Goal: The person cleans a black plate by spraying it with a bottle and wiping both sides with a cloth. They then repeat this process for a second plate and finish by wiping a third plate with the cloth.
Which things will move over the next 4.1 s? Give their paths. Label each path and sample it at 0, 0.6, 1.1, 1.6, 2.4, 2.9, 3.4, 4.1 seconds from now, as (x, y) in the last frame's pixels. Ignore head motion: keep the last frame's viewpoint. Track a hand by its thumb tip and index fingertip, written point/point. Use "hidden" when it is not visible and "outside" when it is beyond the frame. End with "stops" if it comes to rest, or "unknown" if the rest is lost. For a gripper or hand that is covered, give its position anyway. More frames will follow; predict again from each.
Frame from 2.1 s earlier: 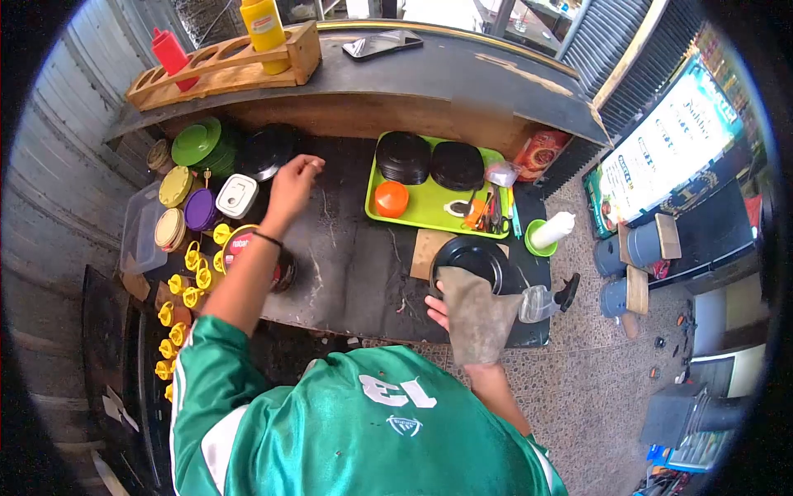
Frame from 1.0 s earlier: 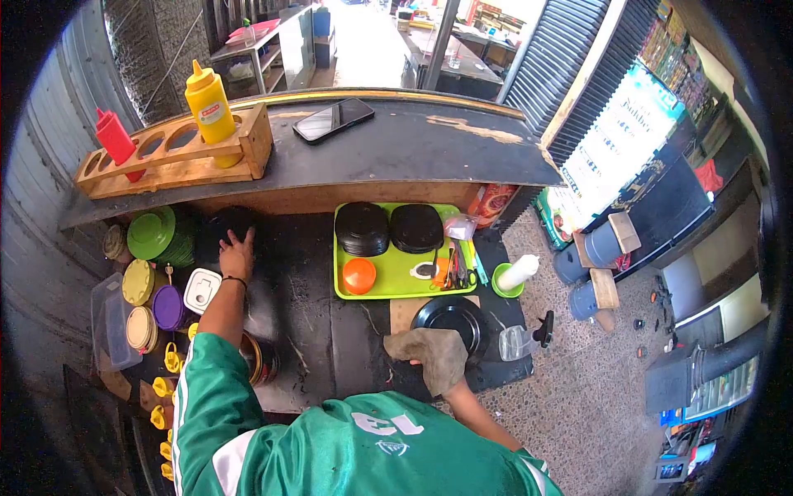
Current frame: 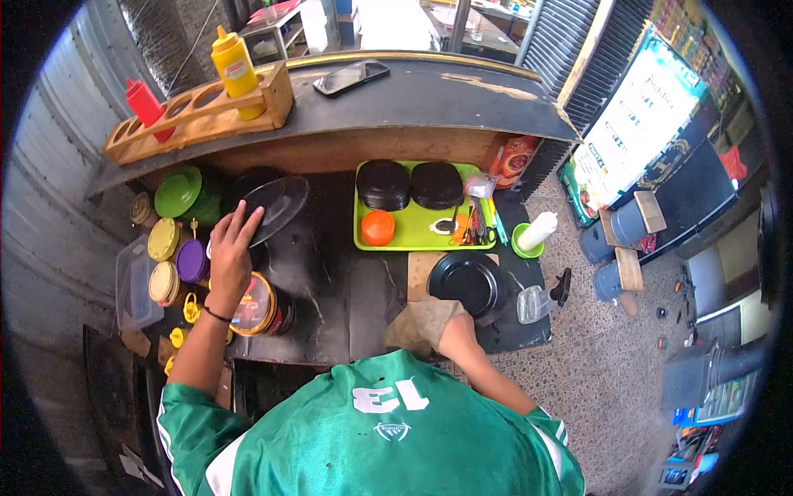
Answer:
grey-brown cloth: (419, 325) (417, 338) (417, 338) (417, 338) (417, 338) (417, 338) (417, 338) (397, 326)
round black plate: (270, 210) (322, 299) (367, 308) (381, 308) (372, 296) (364, 293) (324, 312) hidden
clear spray bottle with black trigger: (538, 301) (538, 301) (536, 305) (475, 368) (469, 358) (491, 345) (532, 305) (525, 320)
left hand: (241, 241)/(258, 209) (285, 315)/(308, 300) (319, 309)/(347, 298) (333, 302)/(364, 293) (321, 298)/(354, 285) (304, 299)/(340, 282) (279, 323)/(304, 302) unknown
right hand: (418, 318)/(420, 309) (558, 276)/(576, 270) (551, 282)/(560, 277) (468, 332)/(463, 324) (464, 326)/(458, 319) (512, 305)/(512, 296) (551, 280)/(573, 271) (408, 320)/(419, 311)

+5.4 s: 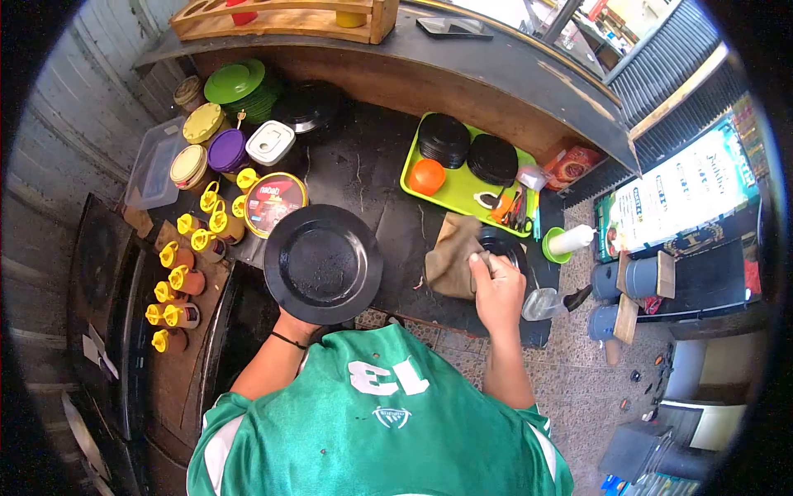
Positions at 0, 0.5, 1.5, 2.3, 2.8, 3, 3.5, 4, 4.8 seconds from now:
grey-brown cloth: (454, 259) (517, 253) (566, 325) (464, 301) (416, 274) (400, 249) (376, 288) (557, 278) (385, 296)
round black plate: (322, 264) (345, 262) (343, 258) (374, 242) (386, 243) (366, 214) (379, 199) (365, 200) (398, 175)
left hand: (289, 257)/(311, 246) (318, 252)/(348, 239) (317, 246)/(346, 230) (315, 233)/(374, 214) (360, 280)/(391, 218) (340, 283)/(392, 228) (301, 225)/(358, 202) (291, 207)/(332, 175) (329, 205)/(340, 170)
right hand: (475, 263)/(476, 268) (576, 242)/(554, 216) (560, 316)/(576, 243) (424, 280)/(426, 259) (368, 265)/(380, 218) (349, 264)/(357, 207) (357, 300)/(326, 270) (455, 283)/(446, 248) (354, 291)/(345, 248)

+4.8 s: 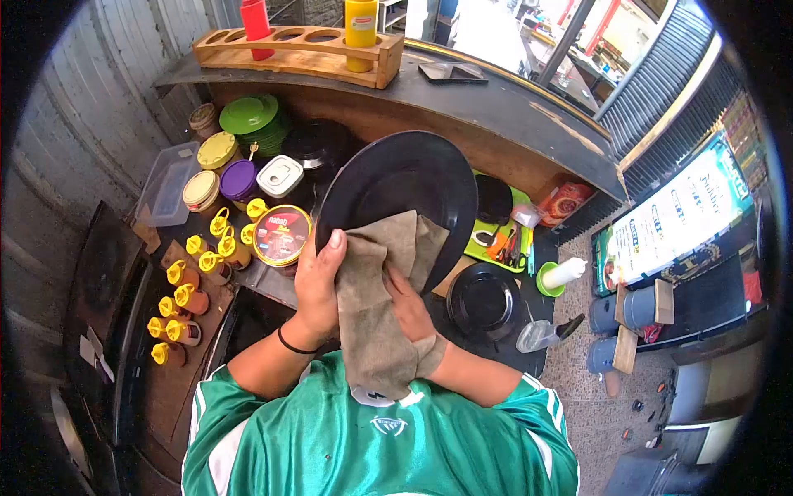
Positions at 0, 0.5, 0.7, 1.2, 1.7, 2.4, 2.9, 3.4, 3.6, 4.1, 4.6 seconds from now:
grey-brown cloth: (382, 301) (453, 232) (440, 238) (383, 258) (467, 201) (432, 260) (472, 275) (418, 267) (385, 254) (427, 258) (403, 239)
round black plate: (396, 208) (406, 215) (413, 224) (408, 195) (383, 213) (387, 189) (371, 209) (399, 250) (413, 207) (394, 210) hidden
left hand: (336, 232)/(347, 203) (365, 277)/(361, 220) (408, 325)/(381, 224) (342, 280)/(366, 252) (326, 308)/(337, 222) (337, 215)/(357, 198) (313, 209)/(365, 199) (386, 242)/(419, 258) (344, 208)/(398, 208) (353, 233)/(398, 218) (373, 228)/(408, 232)
right hand: (354, 313)/(348, 274) (420, 221)/(448, 180) (394, 243)/(411, 193) (345, 263)/(360, 191) (515, 182)/(469, 139) (425, 272)/(420, 250) (433, 284)/(425, 261) (403, 258)/(431, 220) (368, 279)/(370, 245) (409, 245)/(421, 212) (388, 236)/(378, 211)

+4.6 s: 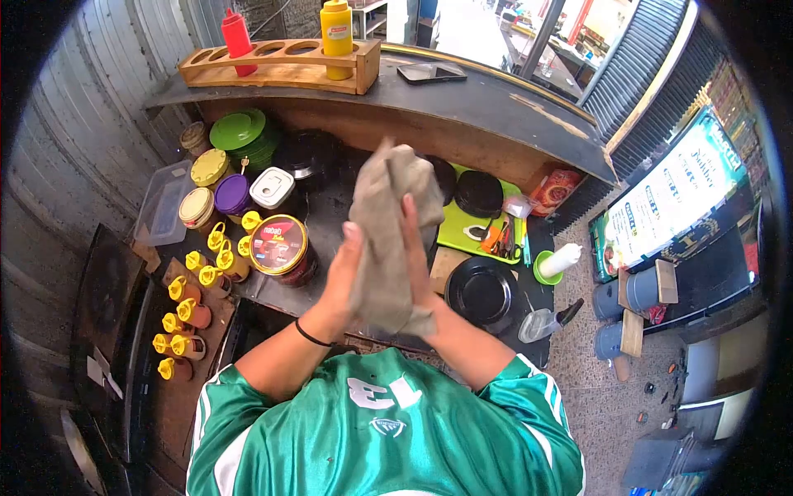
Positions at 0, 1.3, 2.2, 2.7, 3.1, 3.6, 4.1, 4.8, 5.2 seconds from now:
grey-brown cloth: (389, 236) (480, 253) (383, 276) (431, 264) (422, 234) (403, 256) (424, 270) (577, 223) (411, 252)
round black plate: hidden (373, 208) (369, 212) (343, 189) (376, 227) (371, 213) (405, 204) (373, 259) (403, 248)
left hand: (359, 227)/(395, 229) (264, 210)/(318, 178) (329, 224)/(374, 219) (284, 204)/(319, 184) (326, 205)/(363, 205) (317, 209)/(349, 199) (399, 276)/(394, 224) (330, 252)/(347, 242) (363, 250)/(387, 233)
right hand: (374, 233)/(364, 211) (452, 231)/(464, 210) (373, 298)/(361, 256) (434, 263)/(420, 234) (411, 259)/(407, 223) (387, 283)/(385, 256) (424, 257)/(396, 216) (600, 252)/(595, 204) (380, 275)/(391, 234)

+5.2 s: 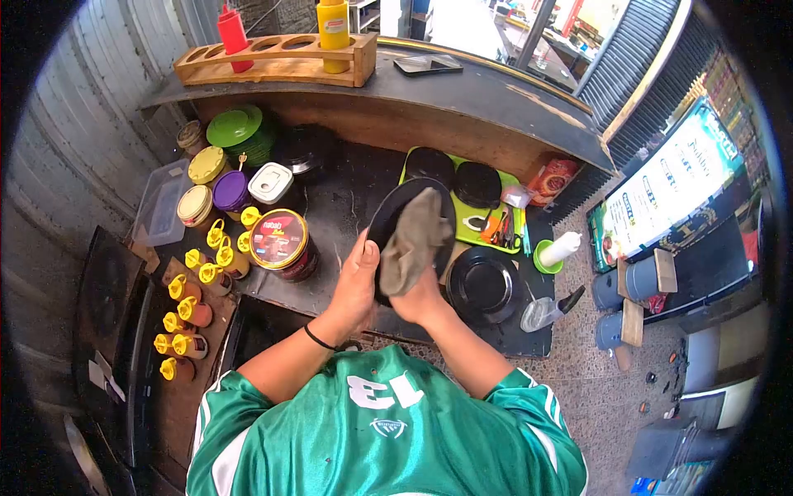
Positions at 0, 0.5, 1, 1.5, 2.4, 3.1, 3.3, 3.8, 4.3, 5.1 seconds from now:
grey-brown cloth: (414, 241) (391, 266) (419, 197) (362, 231) (380, 237) (494, 245) (526, 223) (534, 310) (515, 340) (481, 294)
round black plate: (406, 236) (367, 203) (366, 190) (372, 202) (384, 172) (413, 200) (419, 227) (456, 279) (480, 284) (486, 280)
left hand: (367, 239)/(390, 222) (306, 202)/(364, 192) (318, 220)/(332, 194) (317, 218)/(365, 206) (316, 180)/(376, 168) (350, 200)/(369, 190) (361, 213)/(375, 210) (429, 264)/(431, 265) (459, 277)/(457, 275) (342, 149)/(338, 145)
right hand: (383, 264)/(393, 223) (389, 311)/(372, 291) (400, 218)/(405, 186) (354, 275)/(338, 230) (370, 282)/(359, 236) (484, 233)/(489, 215) (512, 212)/(517, 201) (546, 302)/(546, 296) (521, 335)/(521, 330) (489, 299)/(493, 285)

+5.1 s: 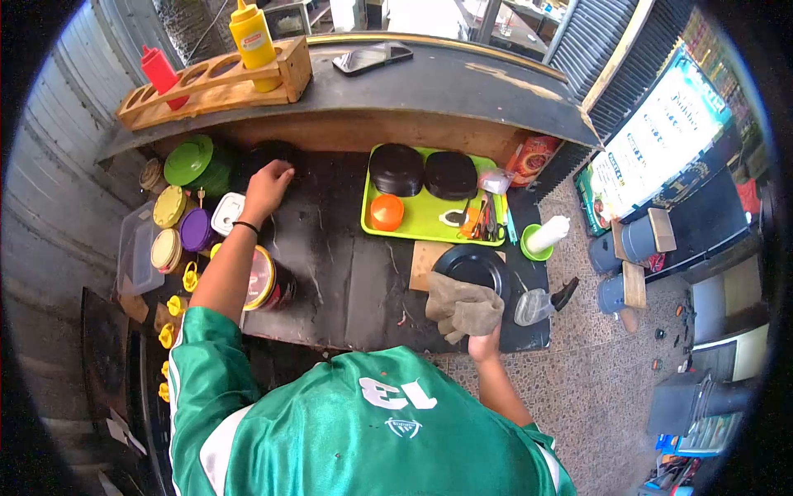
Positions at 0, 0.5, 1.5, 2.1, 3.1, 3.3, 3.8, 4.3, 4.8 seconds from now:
grey-brown cloth: (463, 306) (455, 274) (445, 284) (424, 275) (426, 283) (427, 288) (393, 312) (419, 327) (419, 327)
round black plate: (268, 166) (268, 166) (268, 159) (265, 163) (262, 155) (275, 171) (334, 249) (357, 279) (370, 281)
clear spray bottle with black trigger: (538, 305) (538, 305) (538, 305) (538, 305) (538, 305) (538, 305) (538, 305) (538, 305) (495, 335)
left hand: (291, 171)/(288, 167) (284, 186)/(272, 144) (271, 173)/(277, 156) (270, 175)/(281, 160) (255, 165)/(274, 144) (259, 195)/(281, 172) (293, 262)/(311, 254) (313, 284)/(338, 274) (325, 284)/(356, 275)
right hand: (473, 311)/(476, 295) (458, 288)/(468, 272) (449, 287)/(449, 282) (428, 284)/(432, 276) (427, 291)/(429, 281) (423, 293)/(427, 281) (416, 326)/(419, 304) (552, 288)/(590, 287) (498, 304)/(515, 278)

